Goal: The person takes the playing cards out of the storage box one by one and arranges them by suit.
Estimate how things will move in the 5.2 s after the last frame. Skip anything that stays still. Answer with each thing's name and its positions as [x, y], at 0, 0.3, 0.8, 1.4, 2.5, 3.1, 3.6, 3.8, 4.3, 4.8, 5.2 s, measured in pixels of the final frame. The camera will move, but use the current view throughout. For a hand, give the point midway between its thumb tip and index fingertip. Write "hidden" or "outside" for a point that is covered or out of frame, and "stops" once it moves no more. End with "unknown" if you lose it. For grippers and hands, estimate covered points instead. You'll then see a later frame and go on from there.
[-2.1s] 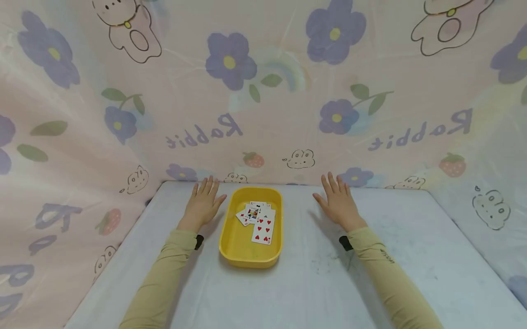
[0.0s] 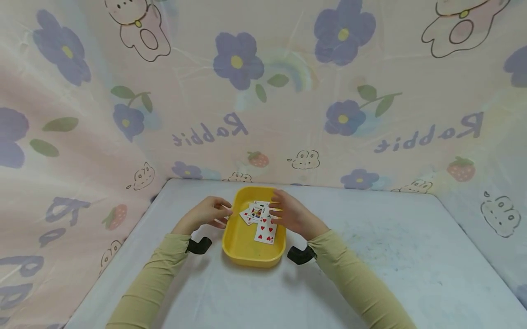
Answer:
yellow plastic storage box: [255, 227] [255, 227] [255, 226] [255, 227] [256, 227] [255, 228] [255, 228] [255, 227] [249, 226] [243, 224] [243, 224]
jack of spades card: [256, 212] [256, 212] [256, 212] [254, 210] [255, 212] [255, 211] [255, 205] [261, 201] [281, 194] [302, 203] [294, 206]
left hand: [233, 212] [233, 214] [233, 214] [234, 214] [234, 214] [235, 214] [234, 216] [233, 217] [228, 215] [221, 213] [221, 213]
right hand: [275, 196] [273, 204] [273, 207] [273, 208] [265, 211] [258, 213] [262, 213] [269, 210] [290, 202] [311, 213] [304, 215]

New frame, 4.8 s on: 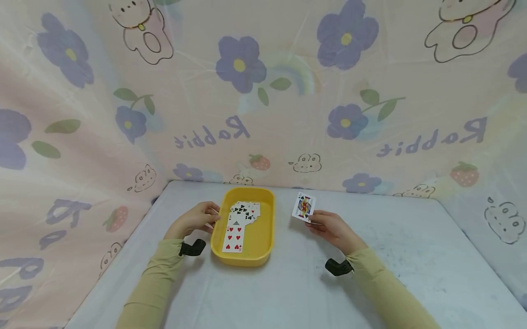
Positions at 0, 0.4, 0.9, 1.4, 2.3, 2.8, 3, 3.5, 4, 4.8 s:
jack of spades card: [304, 207] [295, 209] [289, 211] stops
right hand: [312, 216] [306, 218] [301, 216] [306, 214] [271, 185] [254, 202] [252, 203] [250, 208] [244, 217] [240, 224]

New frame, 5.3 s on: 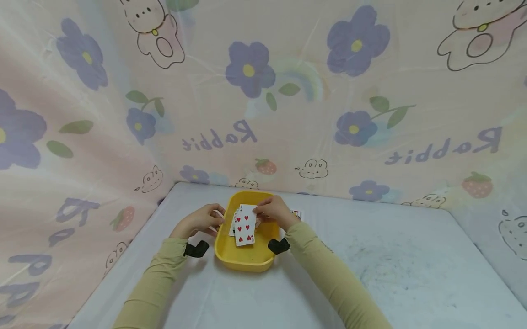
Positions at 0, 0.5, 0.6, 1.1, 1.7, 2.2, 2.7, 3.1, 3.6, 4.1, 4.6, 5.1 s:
ace of spades card: [246, 217] [266, 203] [274, 200] [309, 212] [300, 241] [296, 246] stops
six of hearts card: [244, 229] [239, 249] stops
right hand: [257, 210] [279, 195] [287, 193] [323, 205] [313, 233] [308, 239] [307, 238] [300, 217] [257, 202] [255, 209] [254, 211] [249, 214]

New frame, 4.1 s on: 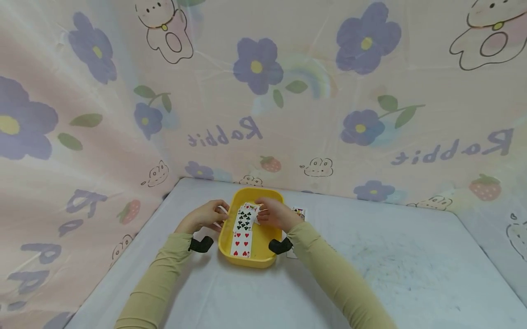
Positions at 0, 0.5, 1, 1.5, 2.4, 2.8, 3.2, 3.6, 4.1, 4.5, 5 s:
ten of diamonds card: hidden hidden hidden [255, 216] [269, 199] [295, 195] [318, 207] [324, 219] stops
right hand: [260, 206] [259, 208] [253, 211] [249, 220] [275, 201] [303, 195] [327, 206] [334, 218] [333, 220] [333, 222] [328, 206]

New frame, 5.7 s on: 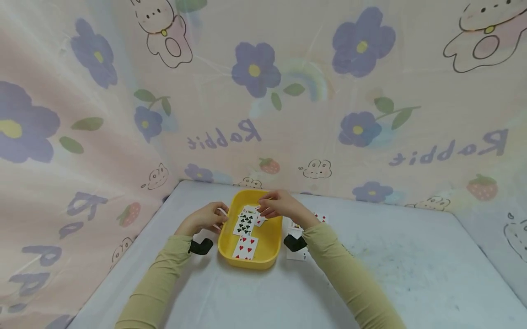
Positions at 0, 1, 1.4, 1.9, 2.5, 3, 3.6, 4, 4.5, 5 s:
six of hearts card: [245, 248] [245, 248] [248, 241] [278, 213] [348, 205] [348, 223] [344, 226] stops
right hand: [260, 203] [245, 232] [251, 230] [290, 206] [360, 216] [359, 232] [355, 237] [357, 237] [354, 220] [283, 191]

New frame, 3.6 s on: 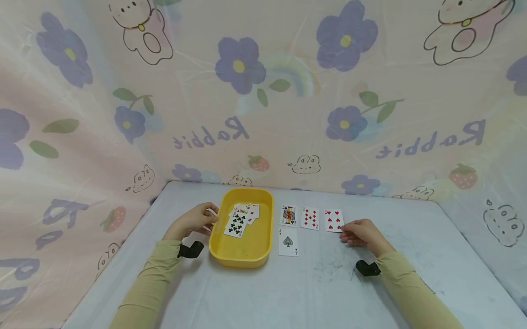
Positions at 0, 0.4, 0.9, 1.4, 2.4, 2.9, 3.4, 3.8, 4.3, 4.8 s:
three of hearts card: [253, 212] [253, 212] [253, 212] [253, 212] [252, 213] [243, 216] [239, 215] [241, 208] [252, 196] [282, 194]
right hand: [345, 230] [346, 231] [344, 214] [272, 188] [251, 198] [247, 208] [246, 213] [252, 206] [265, 200] [295, 203]

